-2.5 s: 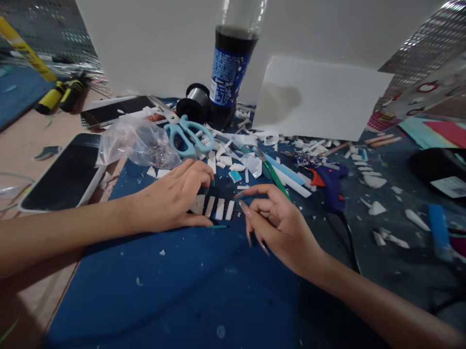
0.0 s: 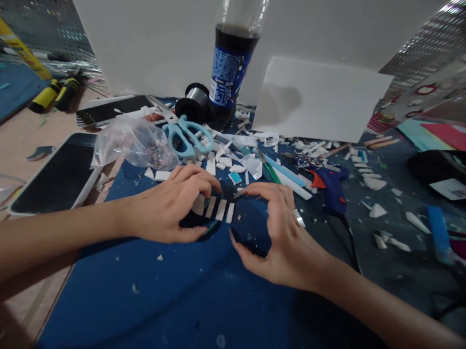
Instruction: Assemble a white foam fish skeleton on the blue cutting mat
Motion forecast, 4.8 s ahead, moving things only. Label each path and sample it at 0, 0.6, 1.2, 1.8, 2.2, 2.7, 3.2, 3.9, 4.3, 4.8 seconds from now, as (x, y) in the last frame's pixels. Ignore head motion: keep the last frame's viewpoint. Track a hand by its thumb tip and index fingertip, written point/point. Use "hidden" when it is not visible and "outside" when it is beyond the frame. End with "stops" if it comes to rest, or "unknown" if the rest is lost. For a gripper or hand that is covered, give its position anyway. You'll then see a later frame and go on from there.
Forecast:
blue hot glue gun: (332, 185) (332, 185) (332, 185) (332, 185) (332, 185) (332, 185) (332, 185) (336, 178) (371, 170) (345, 171)
white foam square: hidden hidden hidden hidden hidden hidden (201, 177) (198, 188) (195, 180) (185, 159)
left hand: (207, 224)/(204, 205) (208, 224)/(204, 206) (208, 224)/(206, 205) (209, 223)/(206, 205) (207, 224)/(206, 203) (208, 215)/(207, 193) (200, 188)/(207, 163) (198, 189)/(212, 177) (198, 186)/(204, 171) (184, 163)/(200, 139)
right hand: (238, 232)/(242, 196) (236, 229)/(240, 201) (237, 229)/(238, 198) (238, 228)/(239, 198) (244, 210)/(255, 189) (234, 181)/(251, 173) (201, 177)/(211, 175) (313, 177)/(336, 187) (331, 171)/(340, 191) unknown

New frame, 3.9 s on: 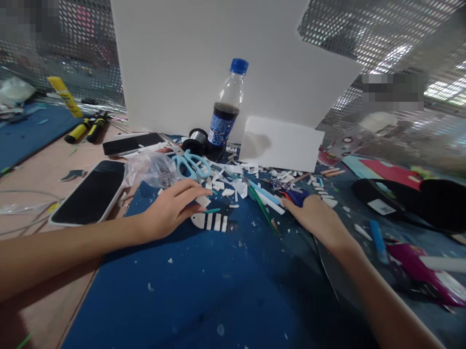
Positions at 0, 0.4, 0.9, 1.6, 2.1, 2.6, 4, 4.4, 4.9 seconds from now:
blue hot glue gun: (299, 198) (315, 191) (297, 192) (269, 193) (266, 195) (262, 197) (279, 188) (301, 196) (308, 205)
white foam square: (204, 202) (201, 197) (193, 182) (193, 181) (203, 205) (203, 207) (200, 199) (200, 200) (204, 205)
left hand: (204, 202)/(213, 194) (204, 200)/(207, 190) (193, 185)/(204, 168) (195, 186)/(201, 170) (208, 211)/(211, 197) (208, 214)/(211, 200) (207, 204)/(208, 189) (204, 206)/(211, 185) (206, 213)/(216, 195)
right hand: (284, 197)/(302, 205) (293, 192)/(302, 208) unknown

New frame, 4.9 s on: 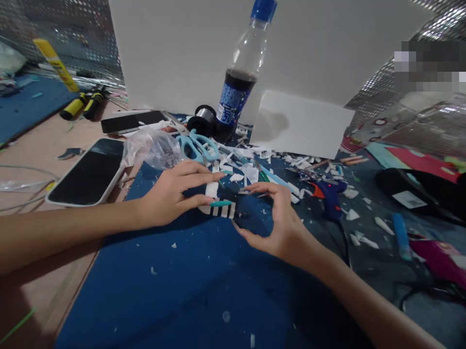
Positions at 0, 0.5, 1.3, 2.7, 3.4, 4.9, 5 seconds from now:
white foam square: (212, 190) (216, 213) (216, 209) (252, 205) (252, 204) (244, 205) (244, 205)
left hand: (214, 198)/(225, 179) (215, 228)/(232, 207) (215, 223)/(232, 200) (237, 277)/(231, 240) (241, 270)/(235, 228) (219, 219)/(216, 205) (219, 220)/(215, 205)
right hand: (240, 225)/(252, 193) (241, 225)/(249, 200) (241, 225)/(248, 198) (256, 197)/(263, 211) (256, 196)/(264, 210) (253, 216)/(252, 200) (253, 216)/(251, 201)

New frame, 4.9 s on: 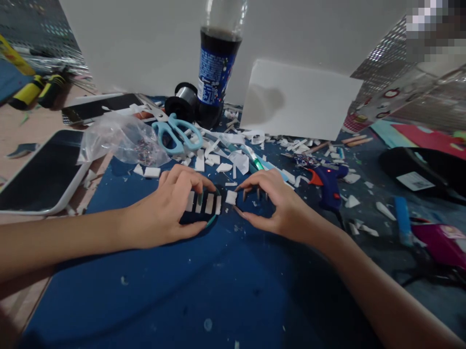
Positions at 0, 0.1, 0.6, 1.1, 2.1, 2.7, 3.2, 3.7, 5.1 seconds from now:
left hand: (202, 216)/(196, 201) (202, 217)/(195, 201) (201, 217)/(192, 198) (202, 215)/(194, 197) (204, 217)/(198, 199) (201, 212)/(196, 196) (201, 212)/(199, 195) (202, 217)/(206, 210) (200, 218)/(207, 217)
right hand: (242, 209)/(240, 192) (241, 210)/(239, 193) (241, 212)/(236, 193) (251, 209)/(247, 199) (246, 213)/(246, 203) (235, 215)/(235, 190) (235, 215)/(235, 190) (236, 215)/(237, 191) (219, 242)/(237, 183)

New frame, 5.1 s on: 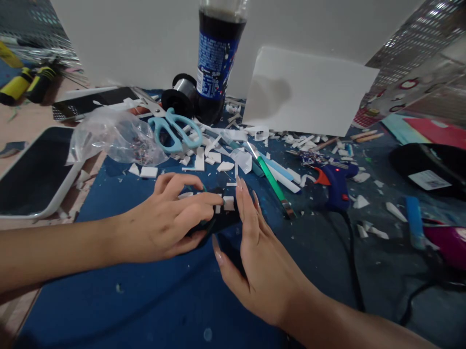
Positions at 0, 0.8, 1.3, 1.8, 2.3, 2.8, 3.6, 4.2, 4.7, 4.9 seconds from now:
left hand: (200, 221)/(206, 220) (204, 220)/(202, 205) (204, 214)/(199, 203) (203, 213)/(199, 202) (194, 217)/(190, 198) (194, 216)/(188, 198) (185, 215)/(182, 195) stops
right hand: (219, 246)/(239, 184) (231, 232)/(242, 180) (234, 218)/(239, 179) (234, 217)/(240, 179) (227, 223)/(235, 177) (226, 220)/(232, 178) (227, 220)/(233, 177) (216, 215)/(223, 175) stops

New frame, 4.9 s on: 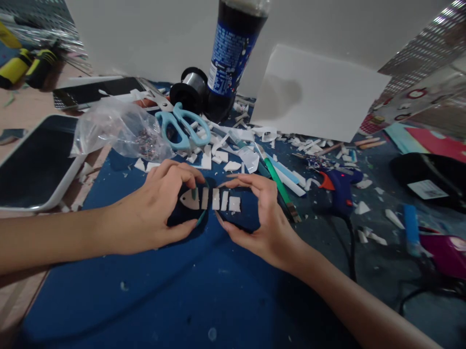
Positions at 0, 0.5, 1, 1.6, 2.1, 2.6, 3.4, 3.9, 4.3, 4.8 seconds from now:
left hand: (194, 214)/(189, 195) (194, 214)/(191, 195) (199, 215)/(195, 190) (202, 210)/(199, 193) (201, 211)/(199, 195) (201, 212)/(201, 194) (201, 213)/(199, 193) (187, 189)/(198, 185) (199, 157)/(206, 137) (218, 139)/(217, 124)
right hand: (225, 218)/(235, 178) (225, 217)/(233, 178) (231, 218)/(244, 179) (232, 217)/(242, 179) (232, 217)/(242, 178) (240, 218)/(249, 179) (242, 216)/(251, 178) (269, 194)/(277, 181) (288, 181)/(294, 158) (327, 168)/(354, 161)

